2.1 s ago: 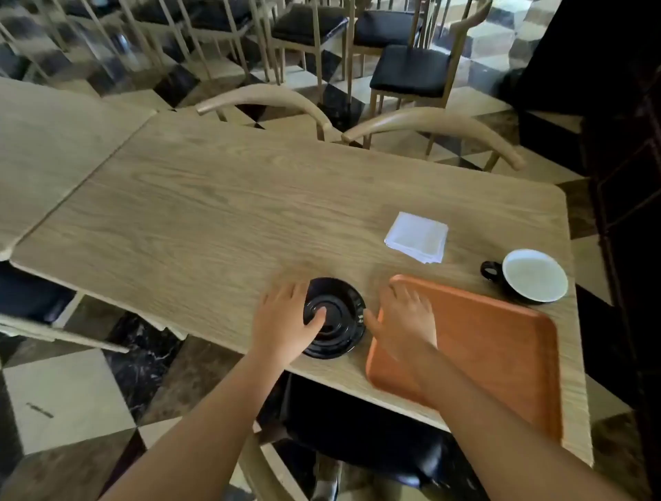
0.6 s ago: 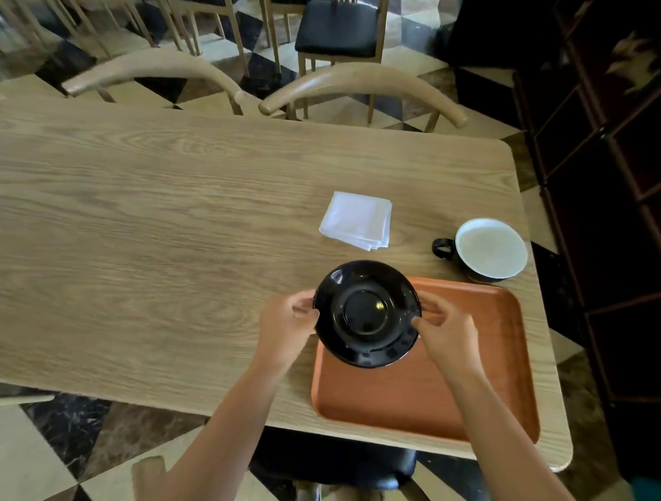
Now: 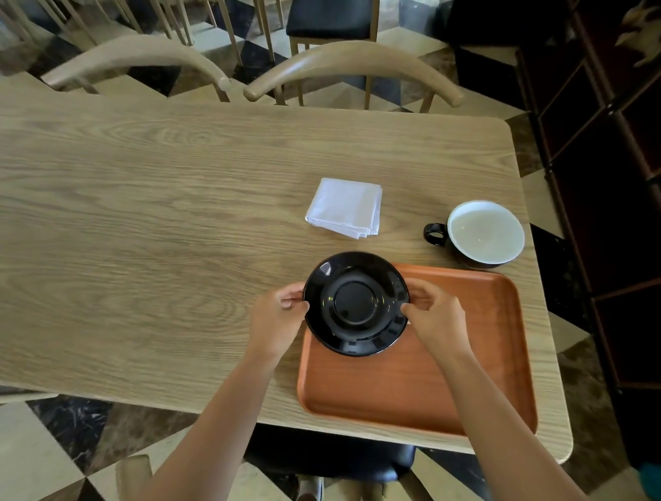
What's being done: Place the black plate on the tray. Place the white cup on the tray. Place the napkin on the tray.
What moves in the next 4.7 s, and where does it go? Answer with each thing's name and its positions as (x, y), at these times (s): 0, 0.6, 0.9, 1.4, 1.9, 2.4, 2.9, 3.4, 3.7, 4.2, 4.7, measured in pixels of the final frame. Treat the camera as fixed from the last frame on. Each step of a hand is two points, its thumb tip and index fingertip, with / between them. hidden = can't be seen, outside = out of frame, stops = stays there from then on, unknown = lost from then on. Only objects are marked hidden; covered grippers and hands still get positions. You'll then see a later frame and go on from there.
black cup with white interior: (484, 233) (484, 233) (484, 233) (483, 234) (495, 287) (495, 292) (500, 288) stops
folded white napkin: (345, 207) (345, 207) (345, 207) (345, 207) (345, 207) (345, 207) (345, 207) (345, 207) (345, 207) (343, 208) (378, 230)
left hand: (304, 306)/(319, 286) (367, 281)/(363, 241) (441, 278)/(464, 233) (458, 263)/(452, 250) (474, 314)/(464, 298) (475, 318)/(464, 305) (457, 312)/(456, 281) (345, 209)/(344, 183) (333, 213)/(331, 184) (314, 209)/(320, 205) (335, 234)/(344, 214)
right hand: (404, 306)/(395, 282) (484, 285)/(491, 257) (498, 274)/(500, 235) (496, 283)/(502, 264) (514, 325)/(519, 312) (512, 331)/(520, 318) (515, 314)/(526, 299) (371, 215)/(375, 184) (363, 214)/(371, 187) (373, 213)/(379, 185) (418, 234)/(421, 201)

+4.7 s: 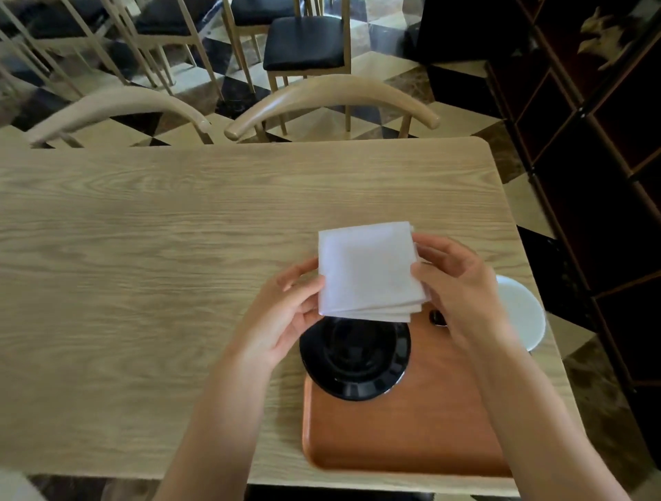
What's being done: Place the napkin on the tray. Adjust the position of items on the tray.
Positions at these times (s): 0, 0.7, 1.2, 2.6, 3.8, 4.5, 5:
black saucer plate: (355, 346) (355, 346) (355, 346) (358, 364) (359, 374) stops
black cup with white interior: (504, 315) (504, 315) (504, 315) (504, 315) (492, 314) (473, 325) (470, 327)
folded white napkin: (369, 271) (491, 418) stops
left hand: (325, 279)/(332, 258) (448, 437)/(460, 407) (468, 463)/(461, 415) (362, 461)/(351, 409) (471, 361)/(475, 344) (461, 362)/(455, 358) (498, 455)/(501, 419)
right hand: (410, 270)/(409, 237) (535, 416)/(529, 403) (505, 455)/(500, 415) (404, 442)/(395, 407) (519, 354)/(520, 321) (501, 379)/(509, 355) (512, 435)/(513, 388)

